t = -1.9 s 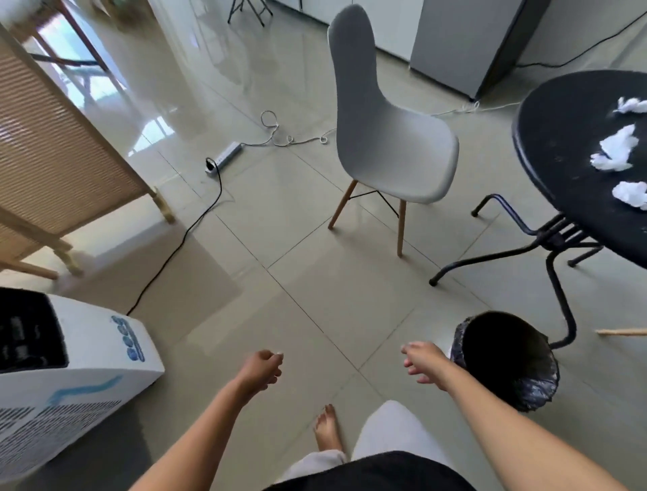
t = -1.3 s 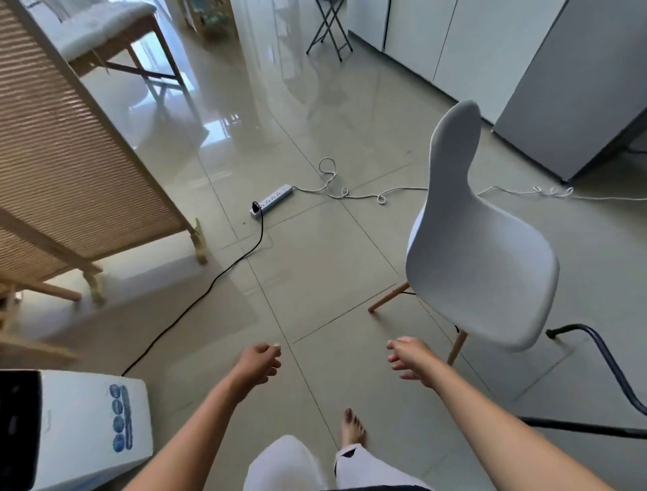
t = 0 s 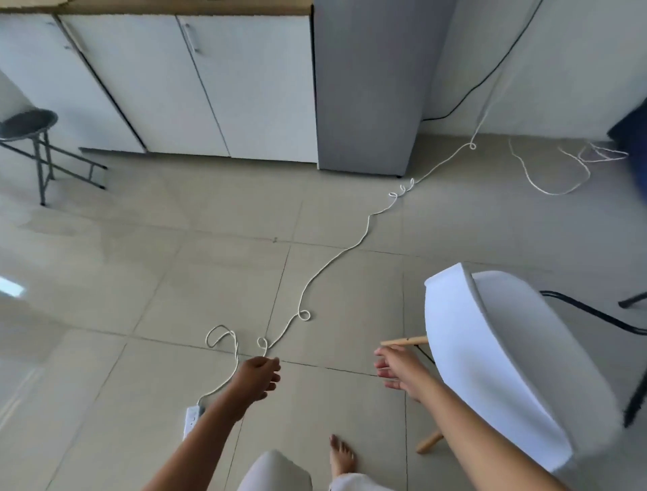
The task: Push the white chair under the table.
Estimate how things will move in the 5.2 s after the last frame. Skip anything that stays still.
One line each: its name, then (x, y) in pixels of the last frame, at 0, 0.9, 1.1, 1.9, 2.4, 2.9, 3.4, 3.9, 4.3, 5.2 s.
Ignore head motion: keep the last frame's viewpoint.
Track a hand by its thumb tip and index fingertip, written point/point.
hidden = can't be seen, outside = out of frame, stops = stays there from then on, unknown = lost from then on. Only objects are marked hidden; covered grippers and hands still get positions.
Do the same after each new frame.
white chair: (511, 370) (511, 370) (511, 370) (495, 350) (507, 338) (557, 339) (591, 343) (600, 343) (604, 347) (599, 328)
left hand: (280, 356)/(282, 367) (416, 304)/(408, 314) (463, 259)/(444, 277) (488, 273)/(486, 274) (512, 240)/(513, 243) (589, 236)/(586, 235) outside/(637, 230) outside outside/(636, 225) (515, 344)/(492, 341)
right hand: (381, 353)/(377, 353) (502, 447)/(494, 437) (577, 465)/(555, 450) (544, 382)/(550, 380) (557, 337)/(571, 354) (642, 331)/outside outside outside outside outside

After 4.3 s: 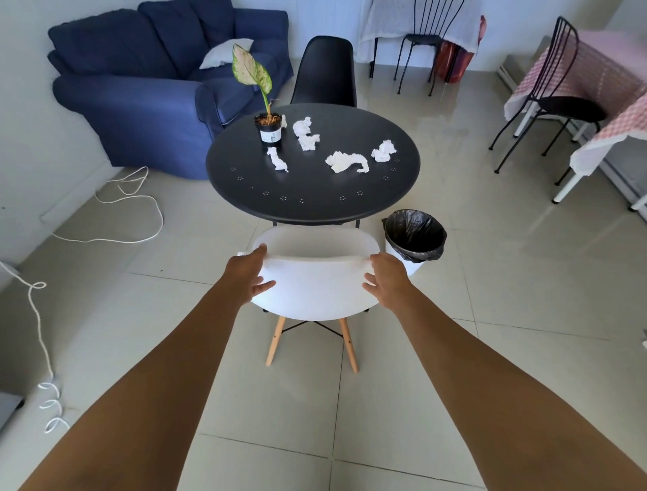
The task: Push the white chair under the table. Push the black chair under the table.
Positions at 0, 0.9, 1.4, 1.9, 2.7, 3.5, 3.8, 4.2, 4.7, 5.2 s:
white chair: (315, 274) (318, 192) stops
left hand: (268, 248)/(258, 258) (399, 466)/(389, 486) outside (544, 380)/(516, 379) (533, 205)/(537, 204) (484, 110)/(488, 109) (458, 86)/(463, 85) (412, 80)/(416, 81) (377, 73)/(380, 72) (364, 71)/(365, 71)
right hand: (371, 263)/(371, 258) outside outside outside (642, 211)/(643, 209) (540, 108)/(539, 108) (496, 81)/(495, 84) (440, 62)/(442, 59) (385, 55)/(384, 57) (343, 52)/(343, 54)

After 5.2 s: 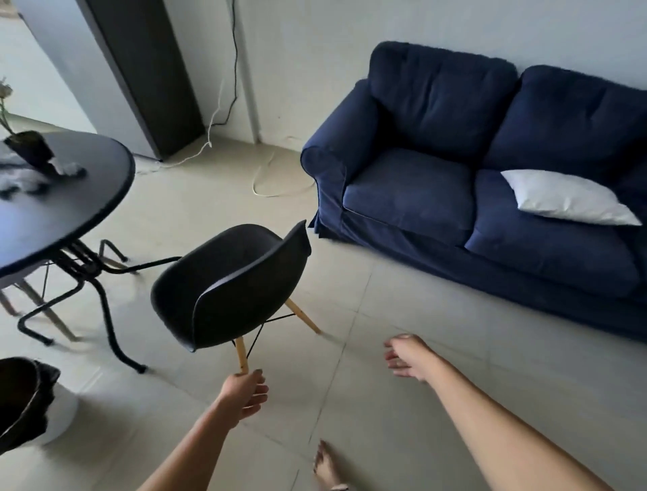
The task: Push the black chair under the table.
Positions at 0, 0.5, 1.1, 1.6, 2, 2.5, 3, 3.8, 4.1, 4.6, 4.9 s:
black chair with wooden legs: (235, 285) (235, 285) (238, 284) (225, 295) (205, 287) (173, 278) (151, 277) (144, 279) (144, 279) (137, 273) (137, 273)
left hand: (261, 375)/(266, 383) (205, 322)/(223, 326) (216, 281)/(212, 288) (235, 273)/(229, 283) (204, 253)/(204, 257) (152, 233)/(154, 233) (113, 229)/(114, 233) (93, 230)/(95, 233) (89, 233)/(98, 244) (168, 257)/(174, 272) (242, 327)/(241, 345)
right hand: (389, 344)/(383, 344) (319, 242)/(314, 248) (285, 227)/(282, 228) (276, 210)/(276, 211) (250, 196)/(252, 196) (201, 180)/(203, 181) (168, 176)/(168, 177) (154, 176)/(153, 178) (156, 172)/(158, 186) (232, 211)/(230, 218) (290, 255)/(291, 261)

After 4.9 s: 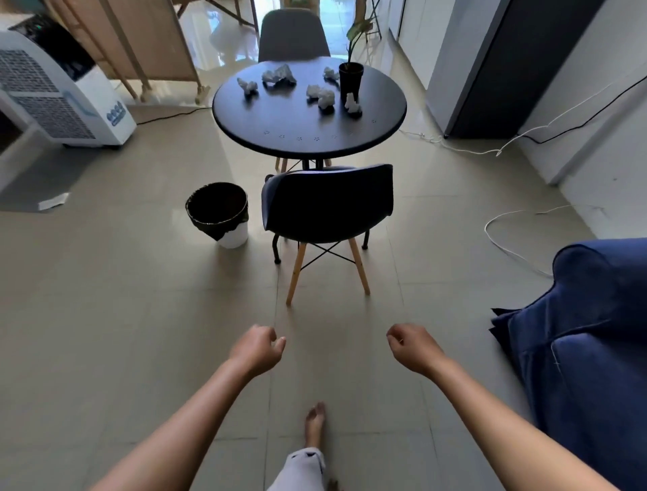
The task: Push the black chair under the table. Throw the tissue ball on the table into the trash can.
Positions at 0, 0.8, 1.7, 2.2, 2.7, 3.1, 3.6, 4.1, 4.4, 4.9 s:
crumpled tissue ball: (248, 87) (248, 87) (248, 87) (248, 87) (248, 87) (248, 87) (248, 87) (248, 87) (253, 90) (240, 105)
curved crumpled tissue: (278, 76) (278, 76) (278, 76) (278, 76) (278, 76) (278, 76) (278, 76) (278, 76) (278, 76) (263, 77)
left hand: (282, 339)/(270, 347) (91, 403)/(78, 432) (33, 214)/(14, 218) (48, 137)/(44, 147) (124, 93)/(119, 98) (179, 74)/(169, 68) (222, 60)/(219, 65) (255, 62)/(269, 61) (258, 71)/(281, 69) (263, 74)/(260, 80)
right hand: (391, 338)/(388, 342) (223, 333)/(231, 341) (122, 176)/(120, 179) (117, 128)/(121, 137) (170, 102)/(164, 102) (194, 87)/(189, 91) (207, 73)/(212, 78) (241, 72)/(254, 73) (244, 81)/(260, 78) (230, 85)/(234, 91)

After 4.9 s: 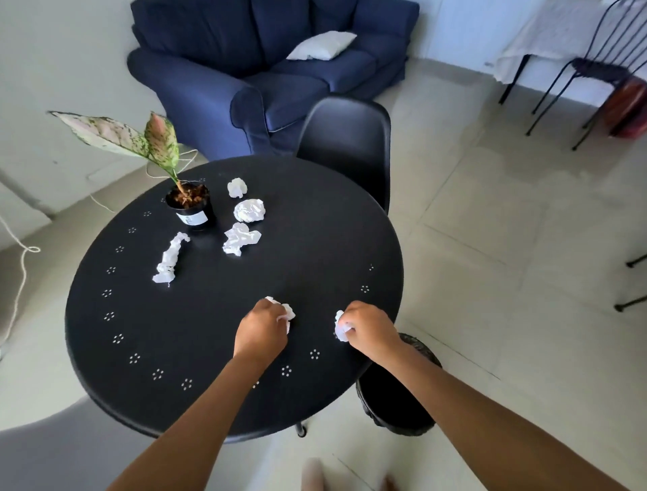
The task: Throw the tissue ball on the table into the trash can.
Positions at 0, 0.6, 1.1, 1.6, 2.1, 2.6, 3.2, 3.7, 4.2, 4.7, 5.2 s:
crumpled tissue ball: (343, 326) (456, 367) (417, 374) (401, 401) stops
curved crumpled tissue: (282, 312) (424, 344) (403, 376) (399, 379) (388, 395) stops
long twisted tissue: (170, 257) (170, 257) (170, 257) (170, 257) (170, 257) (170, 257) (179, 255) (278, 259) (424, 323) (394, 355) (397, 363)
crumpled tissue ball: (241, 238) (241, 238) (241, 238) (241, 238) (241, 238) (241, 238) (236, 242) (318, 249) (482, 342) (443, 360) hidden
left hand: (278, 318)/(290, 318) (436, 344)/(442, 344) (418, 369)/(422, 369) (432, 368)/(429, 355) (444, 303)/(431, 301) (239, 269)/(230, 266) (178, 281)/(187, 262) (280, 270)/(289, 265) (440, 337)/(449, 330) (415, 363)/(421, 356) (436, 367)/(435, 350)
right hand: (353, 326)/(346, 330) (485, 369)/(470, 366) (450, 380)/(441, 364) (469, 378)/(463, 366) (471, 299)/(463, 288) (310, 241)/(303, 232) (242, 246)/(238, 242) (337, 252)/(336, 262) (483, 345)/(474, 342) (454, 367)/(448, 345) (494, 365)/(492, 344)

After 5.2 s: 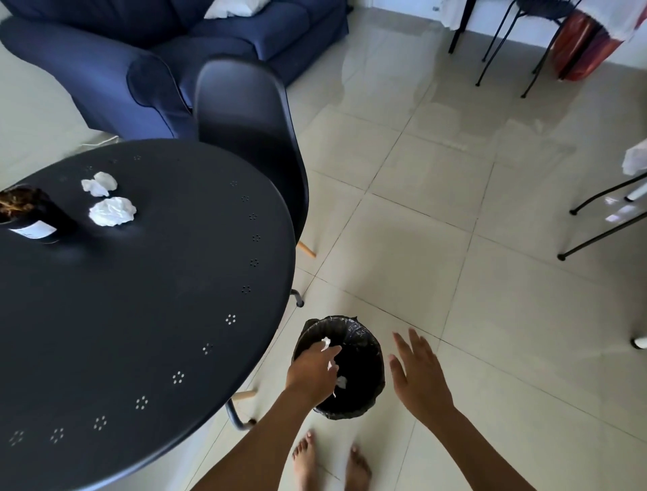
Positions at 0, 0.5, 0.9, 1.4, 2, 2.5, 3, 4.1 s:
round tissue ball: (112, 212) (112, 212) (112, 212) (112, 212) (113, 209) (133, 206) (318, 282) (324, 369)
small tissue ball: (99, 184) (99, 184) (99, 184) (99, 184) (107, 188) (139, 176) (338, 260) (359, 309)
left hand: (336, 362)/(340, 342) (323, 307)/(320, 300) (168, 270)/(166, 266) (88, 237)/(76, 221) (111, 224)/(111, 220) (133, 224)/(135, 222) (303, 290)/(311, 284) (279, 305)/(269, 278)
right hand: (392, 354)/(394, 329) (375, 312)/(376, 289) (246, 233)/(245, 213) (127, 170)/(111, 162) (113, 180)/(118, 186) (151, 175)/(152, 176) (346, 264)/(343, 265) (368, 316)/(361, 305)

